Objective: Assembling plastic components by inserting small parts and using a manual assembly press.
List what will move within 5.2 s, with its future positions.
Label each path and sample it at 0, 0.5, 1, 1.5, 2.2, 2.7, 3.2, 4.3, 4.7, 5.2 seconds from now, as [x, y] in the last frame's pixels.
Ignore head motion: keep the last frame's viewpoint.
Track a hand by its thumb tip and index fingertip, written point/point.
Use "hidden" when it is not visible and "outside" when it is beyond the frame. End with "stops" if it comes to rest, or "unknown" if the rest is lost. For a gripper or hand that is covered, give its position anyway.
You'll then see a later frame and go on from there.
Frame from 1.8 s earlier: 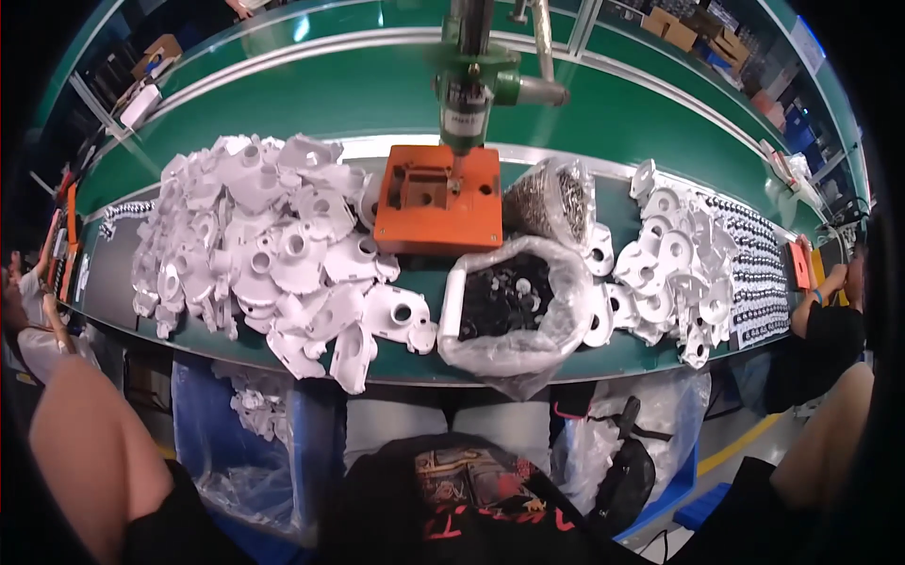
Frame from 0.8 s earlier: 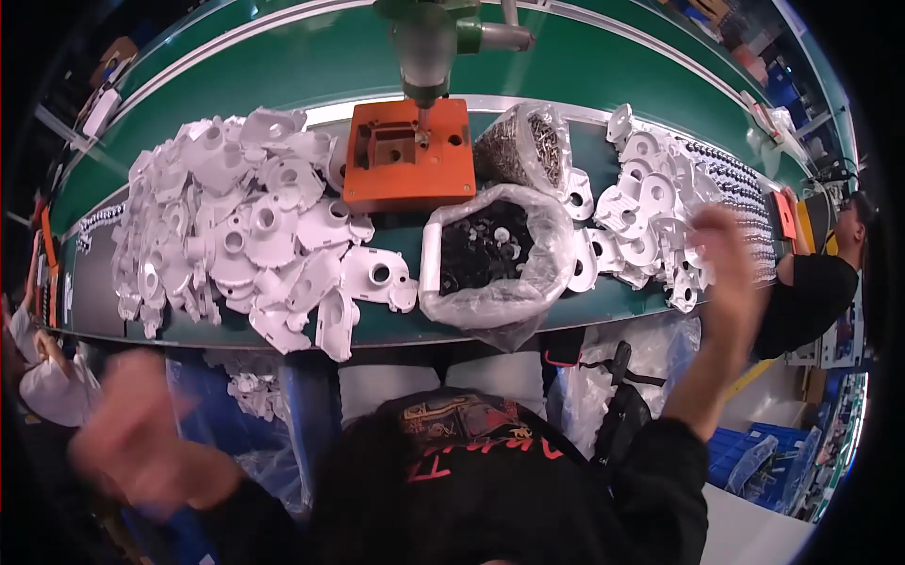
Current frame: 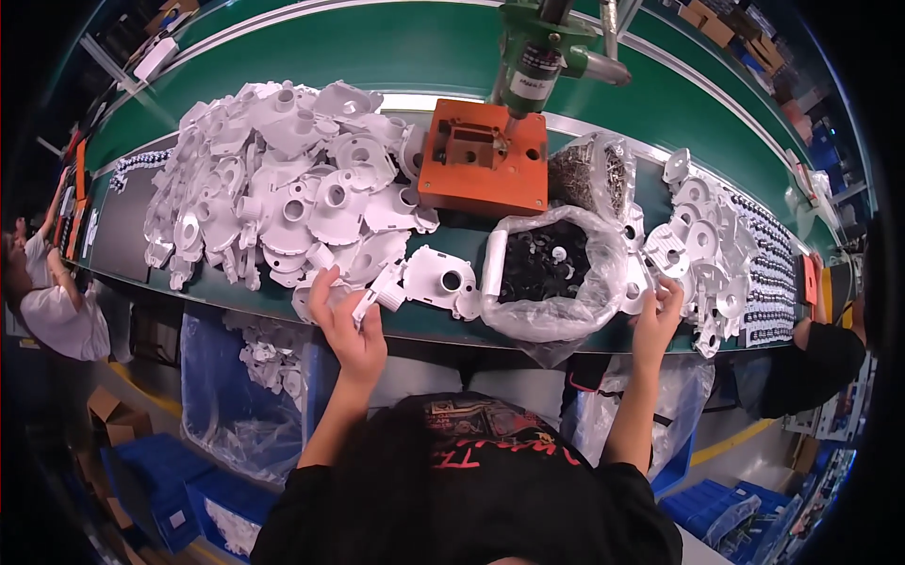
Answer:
white plastic housing with tube: [379, 292] [368, 290] [376, 300] [393, 261] [489, 255] [556, 295] [568, 332] [518, 351] [522, 344] [534, 337]
white plastic cover with hole: [652, 271] [660, 262] [506, 256] [525, 263] [504, 248] [572, 274] [552, 347] hidden hidden hidden
left hand: [367, 302]/[354, 290] [343, 316]/[339, 291] [354, 314]/[349, 292] [384, 271]/[372, 257] [497, 268]/[479, 249] [526, 311]/[535, 288] [505, 291]/[528, 293] [506, 312]/[490, 295] [525, 332]/[512, 286] [505, 358]/[531, 324]
right hand: [651, 289]/[661, 278] [668, 284]/[680, 260] [525, 282]/[528, 233] [548, 287]/[548, 242] [498, 265]/[501, 227] [530, 365]/[517, 316] [548, 352]/[554, 299] [548, 318]/[516, 293] [556, 310]/[529, 292] [561, 298]/[530, 281]

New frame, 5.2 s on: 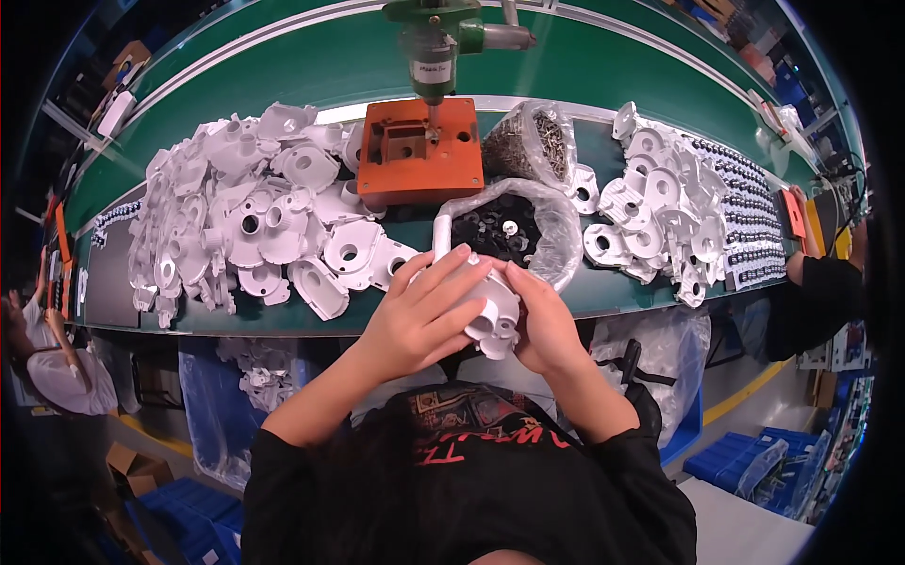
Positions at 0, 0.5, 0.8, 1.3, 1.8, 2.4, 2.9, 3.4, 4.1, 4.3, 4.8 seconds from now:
white plastic housing with tube: [485, 311] [489, 293] [442, 150] [412, 129] [415, 141] stops
left hand: [465, 337]/[478, 299] [454, 315]/[462, 290] [417, 169]/[421, 160] [389, 156]/[395, 145] [404, 169]/[395, 155] [423, 180]/[401, 149] [427, 179]/[405, 142] [429, 182]/[406, 141] [429, 179]/[405, 143] [429, 179]/[403, 145] [431, 180]/[409, 138]
right hand: [508, 268]/[477, 258] [502, 250]/[470, 244] [554, 163]/[554, 150] [554, 155]/[555, 148] [554, 152]/[558, 146] [527, 221]/[525, 204] [484, 180]/[480, 166] [440, 145]/[439, 136] [554, 149]/[557, 143] [553, 148]/[559, 141] [570, 132]/[571, 123]

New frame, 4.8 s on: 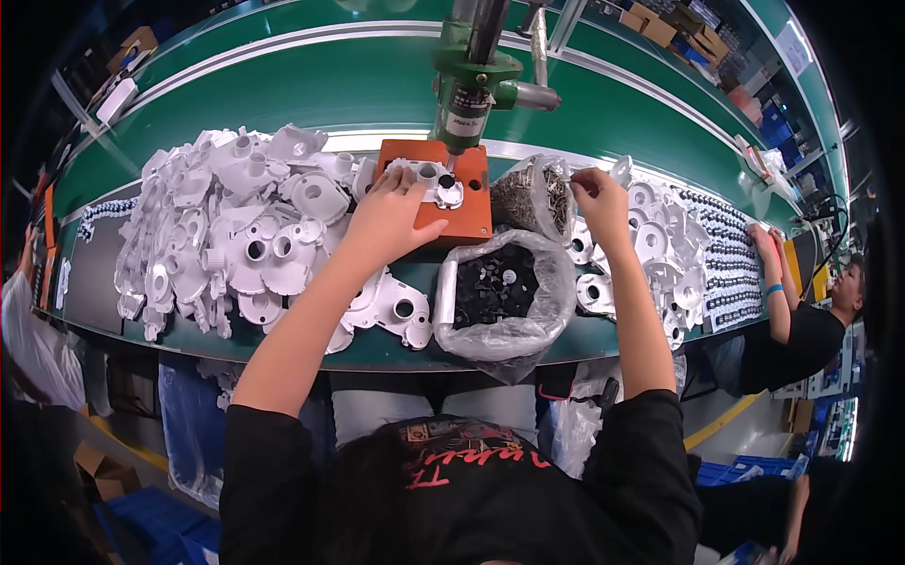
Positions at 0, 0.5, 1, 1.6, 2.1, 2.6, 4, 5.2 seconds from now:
white plastic housing with tube: [430, 182] [430, 182] [427, 182] [422, 179] [421, 180] [409, 180] [580, 104] [580, 104]
white plastic housing with tube: [294, 145] [294, 145] [294, 145] [294, 145] [294, 145] [294, 145] [309, 104] [437, 187]
white plastic cover with hole: hidden hidden hidden hidden [557, 229] [557, 229] [587, 206] hidden
metal press lever with red knob: [539, 41] [539, 41] [539, 41] [539, 41] [539, 41] [599, 110] [542, 38] [542, 38]
small metal pin: [571, 179] [456, 170] [455, 168] hidden hidden hidden hidden hidden
left hand: [439, 223]/[420, 179] [440, 224]/[418, 182] [439, 224]/[418, 184] [439, 225]/[419, 182] [441, 232]/[420, 179] [449, 234]/[423, 180] [297, 108]/[293, 99] [415, 203]/[414, 192]
right hand: [572, 185]/[573, 176] [460, 169]/[459, 161] [455, 171]/[458, 160] [456, 196]/[452, 178] [557, 138]/[547, 124] [598, 106]/[616, 128] [584, 215]/[593, 186] [518, 290]/[519, 264]

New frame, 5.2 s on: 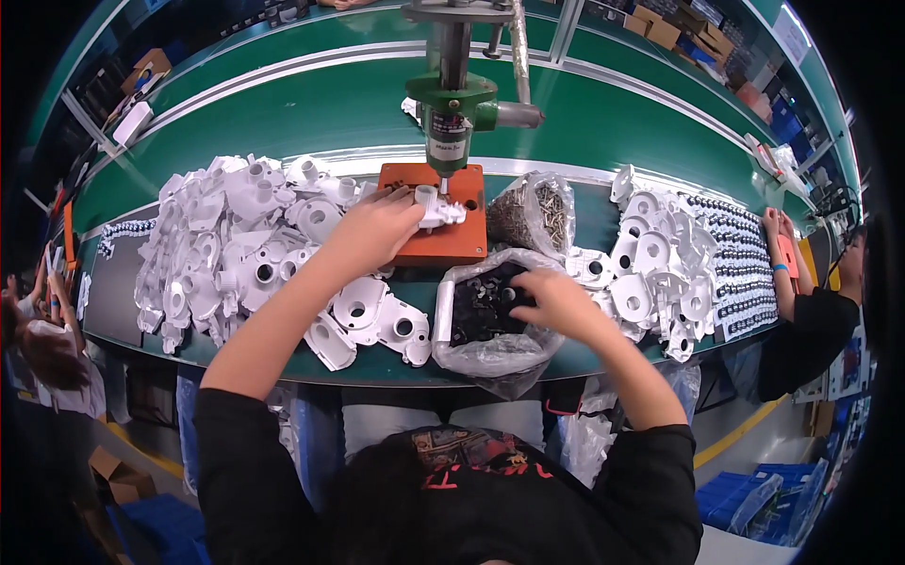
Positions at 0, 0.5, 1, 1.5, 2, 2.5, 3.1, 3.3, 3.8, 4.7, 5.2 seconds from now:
white plastic housing with tube: [431, 209] [425, 204] [421, 203] [415, 201] [421, 203] [419, 203] [410, 200] [409, 200] [398, 200] [415, 195] [348, 124]
metal press lever with red knob: [519, 49] [519, 49] [519, 49] [519, 49] [519, 49] [519, 49] [519, 49] [519, 49] [519, 49] [616, 136] [518, 48]
small black plastic insert: hidden hidden [466, 208] [448, 202] [443, 203] [443, 203] [443, 203] [443, 203] [443, 203] [443, 203] hidden
small metal pin: hidden hidden hidden hidden hidden [550, 199] [448, 190] [449, 190] hidden hidden hidden
left hand: [411, 226]/[409, 215] [417, 231]/[411, 219] [433, 247]/[421, 208] [433, 247]/[423, 208] [431, 247]/[423, 205] [431, 246]/[421, 205] [432, 248]/[422, 209] [431, 247]/[420, 207] [430, 248]/[422, 206] [422, 211]/[408, 187] [380, 137]/[358, 121]
right hand: [517, 307]/[518, 280] [508, 316]/[503, 298] [469, 215]/[478, 203] [447, 205]/[450, 195] [477, 213]/[478, 195] [555, 197]/[555, 190] [450, 195]/[453, 189] [451, 197]/[453, 190] [497, 194]/[489, 182] [628, 54]/[558, 83] [608, 184]/[599, 164]

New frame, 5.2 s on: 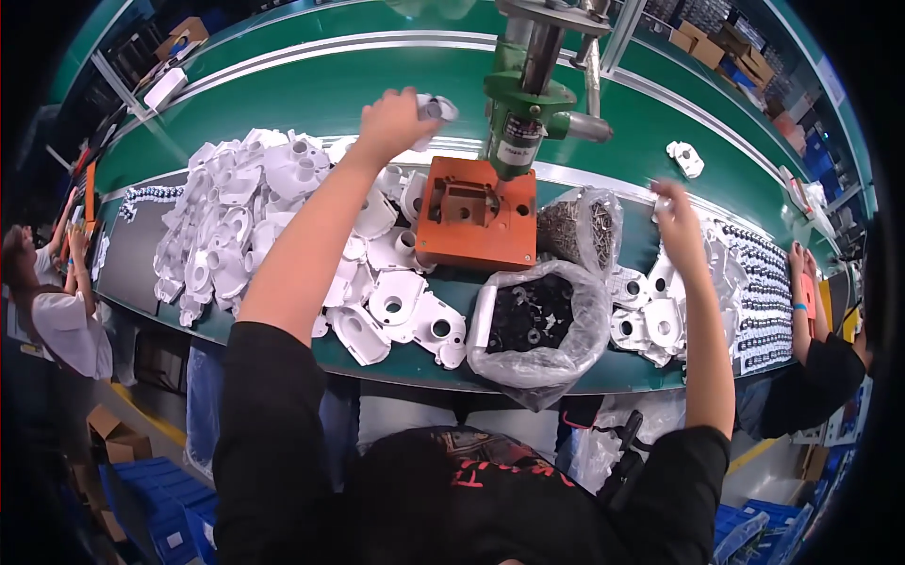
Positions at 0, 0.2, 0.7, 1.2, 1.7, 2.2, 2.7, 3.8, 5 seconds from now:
white plastic housing with tube: [433, 113] [686, 128] stops
white plastic housing with tube: [373, 212] [373, 212] [376, 169] [515, 278] [510, 254] [527, 301] [489, 208] [484, 198] [478, 199]
white plastic cover with hole: [629, 287] [629, 287] [651, 272] [538, 257] [524, 256] hidden hidden hidden hidden
small black plastic insert: hidden hidden hidden hidden hidden hidden hidden [553, 298] [498, 209]
left hand: [440, 127]/[416, 107] [401, 157]/[386, 136] [375, 159]/[355, 150] [509, 304]/[490, 272] [507, 298]/[500, 270] [512, 343]/[535, 306] [476, 238]/[478, 217] [479, 220]/[474, 213] [474, 261]/[477, 214]
right hand: [662, 209]/[655, 187] [639, 307]/[640, 277] [648, 300]/[662, 248] [521, 284]/[550, 211] [523, 285]/[500, 253] [562, 281]/[504, 274] [542, 324]/[548, 306] [555, 310]/[553, 292] [495, 219]/[497, 202]

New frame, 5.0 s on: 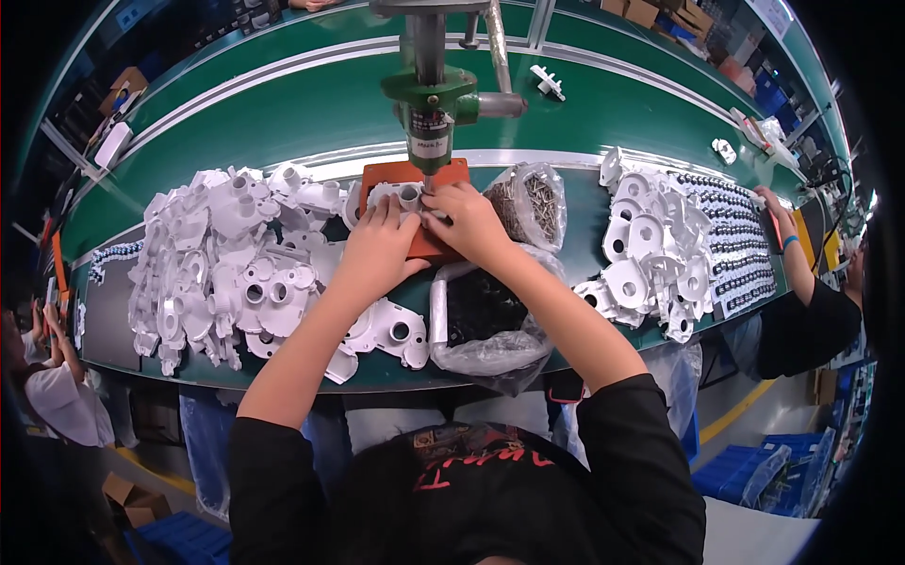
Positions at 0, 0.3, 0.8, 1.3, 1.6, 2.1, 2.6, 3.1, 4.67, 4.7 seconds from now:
white plastic housing with tube: [404, 201] [404, 201] [411, 203] [412, 202] [412, 201] [404, 200] [409, 202] [401, 208] [317, 90] [317, 90]
metal press lever with red knob: [499, 42] [499, 42] [499, 42] [499, 42] [499, 42] [499, 42] [499, 42] [501, 176] [476, 34] [476, 34]
small metal pin: hidden hidden hidden [529, 178] [442, 185] hidden hidden hidden hidden hidden
left hand: [417, 261]/[409, 215] [420, 260]/[411, 212] [424, 262]/[412, 211] [423, 263]/[412, 214] [427, 261]/[414, 216] [421, 265]/[411, 215] [422, 265]/[413, 217] [423, 265]/[408, 219] [312, 171]/[317, 161] [310, 167]/[313, 152]
right hand: [429, 216]/[427, 199] [430, 234]/[431, 201] [548, 220]/[552, 208] [530, 180]/[527, 169] [446, 183]/[447, 176] [441, 211]/[434, 195] [553, 73]/[546, 63] [542, 202]/[559, 216] [628, 252]/[631, 225] [623, 250]/[623, 223]

